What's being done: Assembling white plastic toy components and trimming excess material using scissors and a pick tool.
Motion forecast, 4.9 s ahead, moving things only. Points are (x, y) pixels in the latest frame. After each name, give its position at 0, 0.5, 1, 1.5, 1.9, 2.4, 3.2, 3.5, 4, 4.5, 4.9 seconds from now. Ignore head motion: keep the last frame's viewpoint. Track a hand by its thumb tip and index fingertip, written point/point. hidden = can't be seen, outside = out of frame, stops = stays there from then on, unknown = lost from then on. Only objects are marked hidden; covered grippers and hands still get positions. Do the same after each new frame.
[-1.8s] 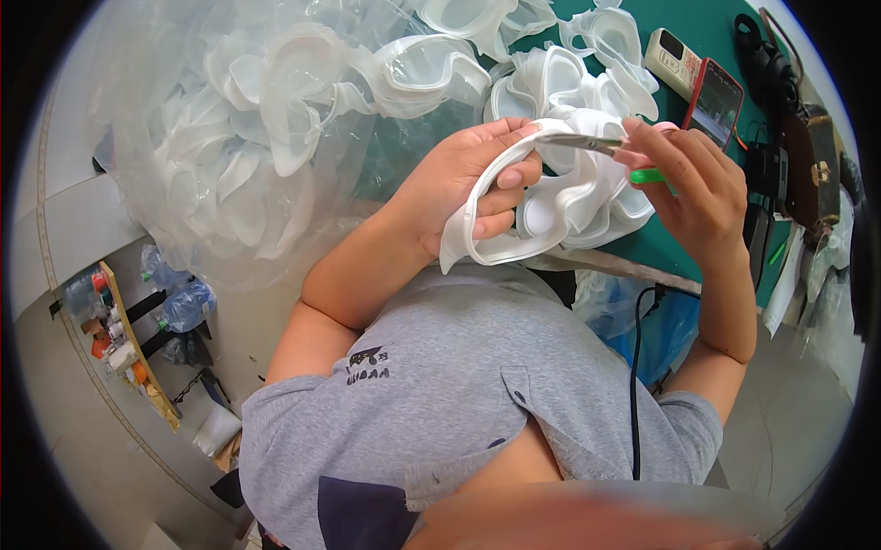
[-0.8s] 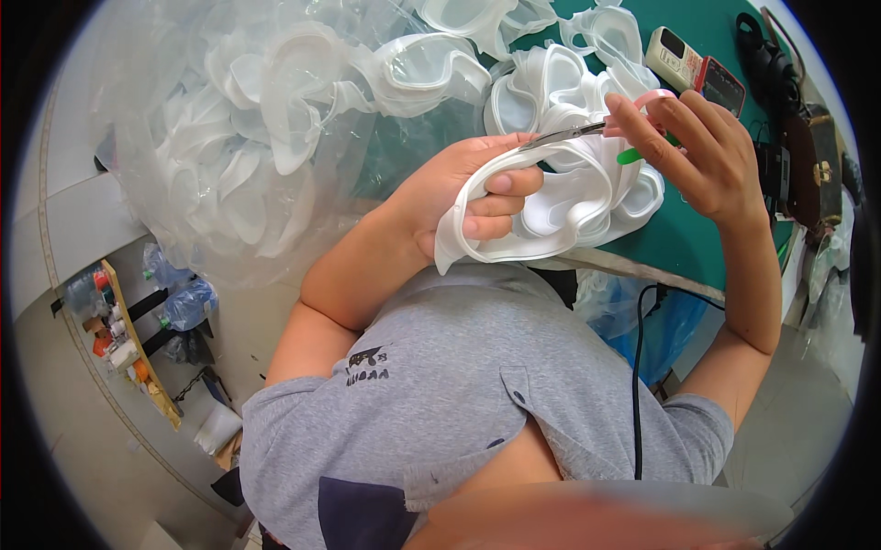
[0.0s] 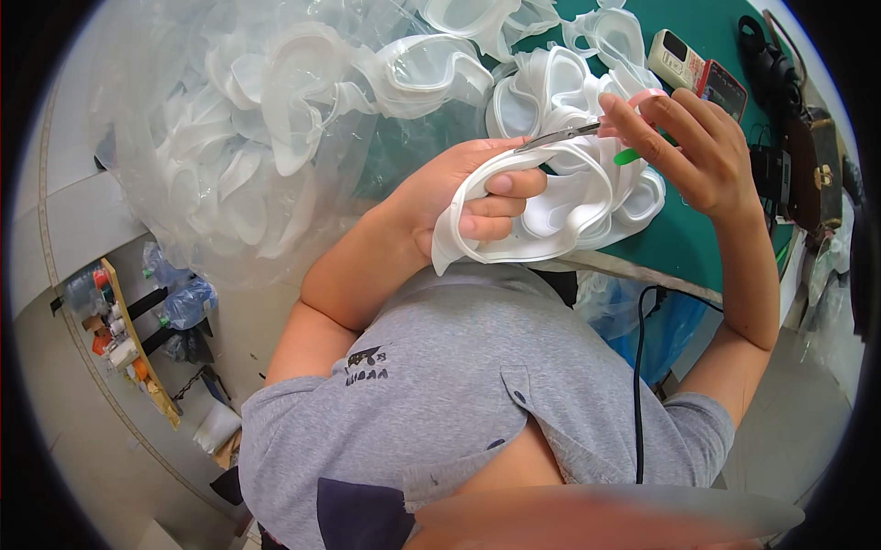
pink-handled scissors: (595, 129) (595, 129) (588, 130) (576, 131) (575, 133) (707, 206) (697, 243) stops
green-handled pick tool: (629, 155) (627, 156) (620, 155) (609, 156) (611, 159) (728, 230) (717, 250) (731, 323) (600, 282) (619, 255) (696, 231)
white goggle-shaped plastic frame: (524, 203) (525, 203) (524, 204) (522, 205) (522, 204) (518, 188) (505, 159) (508, 166) (521, 169) (513, 181) (529, 180)
left hand: (518, 135)/(548, 155) (519, 135)/(550, 155) (521, 138)/(563, 152) (524, 143)/(570, 147) (524, 138)/(563, 150) (515, 112)/(544, 134) (463, 150)/(499, 95) (431, 107)/(505, 92) (428, 101)/(521, 92) (431, 142)/(514, 119) (516, 142)/(535, 120)
right hand: (636, 137)/(607, 95) (640, 138)/(608, 97) (629, 140)/(599, 97) (621, 139)/(588, 98) (623, 138)/(595, 94) (718, 230)/(722, 203) (713, 251)/(717, 234) (710, 322)/(710, 322) (568, 261)/(572, 256) (590, 229)/(598, 224) (723, 219)/(680, 203)

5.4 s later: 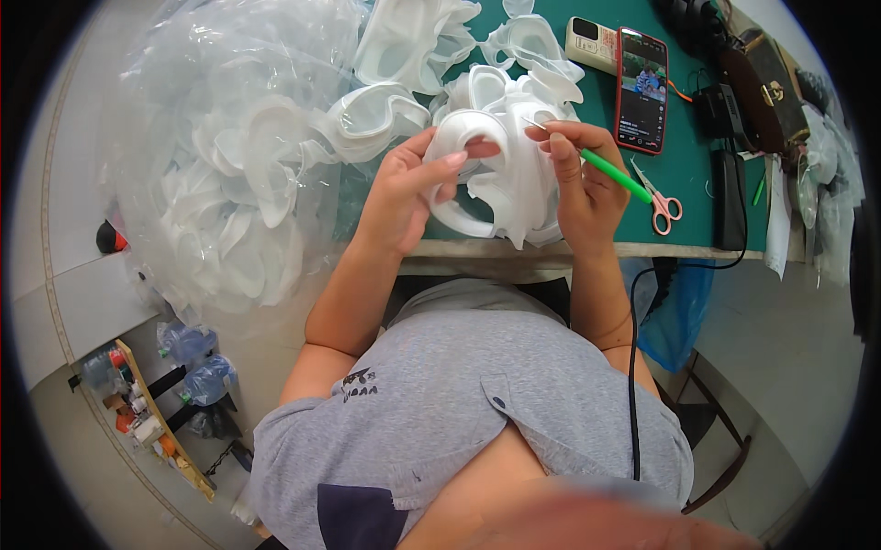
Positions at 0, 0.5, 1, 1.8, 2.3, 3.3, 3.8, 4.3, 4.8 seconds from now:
green-handled pick tool: (606, 169) (559, 199) (540, 186) (546, 244) (656, 196) (566, 280) (702, 288) (602, 328) (617, 371)
white goggle-shaped plastic frame: (489, 175) (471, 184) (471, 187) (475, 209) (518, 166) (533, 210) (580, 185) (525, 278) (603, 331)
left hand: (450, 146)/(471, 139) (467, 171)/(464, 153) (464, 176)/(458, 152) (443, 176)/(482, 163) (394, 138)/(409, 161) (490, 232)/(491, 223) (419, 180)/(412, 159) (457, 160)/(444, 128) (439, 178)/(421, 150)
right hand: (556, 140)/(552, 126) (498, 169)/(505, 151) (500, 163)/(499, 150) (483, 213)/(522, 211) (638, 129)/(635, 153) (537, 218)/(568, 246) (726, 212)/(703, 218) (547, 306)/(590, 311) (600, 341)/(616, 356)

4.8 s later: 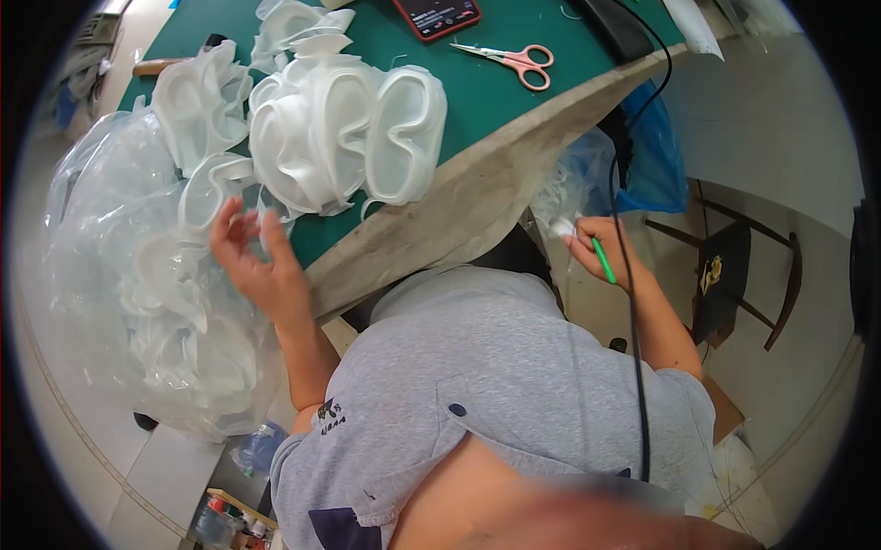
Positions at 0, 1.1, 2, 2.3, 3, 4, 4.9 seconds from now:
green-handled pick tool: (603, 258) (376, 156) (407, 87) (380, 33) (358, 159) outside (359, 131)
white goggle-shaped plastic frame: (340, 131) (298, 141) (310, 146) (311, 160) (297, 172) (329, 164) (309, 129)
left hand: (274, 211)/(249, 200) (307, 205)/(282, 222) (301, 216)/(274, 209) (306, 229)/(292, 188) (306, 232)/(287, 202) (328, 248)/(307, 221) (241, 140)/(270, 130)
right hand: (567, 239)/(593, 243) (297, 151)/(334, 140) (327, 35)/(336, 26) outside (319, 211)/(305, 200) outside (301, 96)/(291, 74)

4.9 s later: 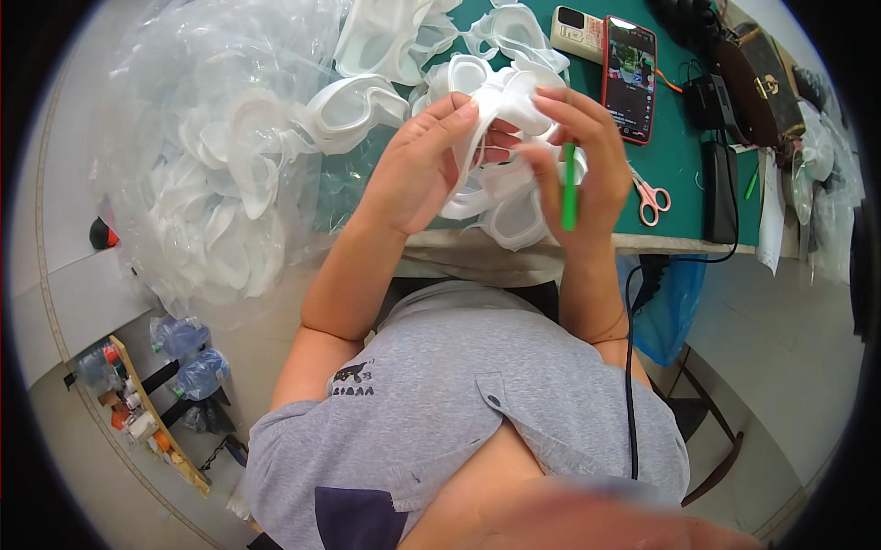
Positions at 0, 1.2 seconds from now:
white goggle-shaped plastic frame: (498, 131) (483, 169)
left hand: (468, 100)/(491, 113) (496, 168)/(481, 110)
right hand: (548, 120)/(553, 98) (513, 155)/(526, 134)

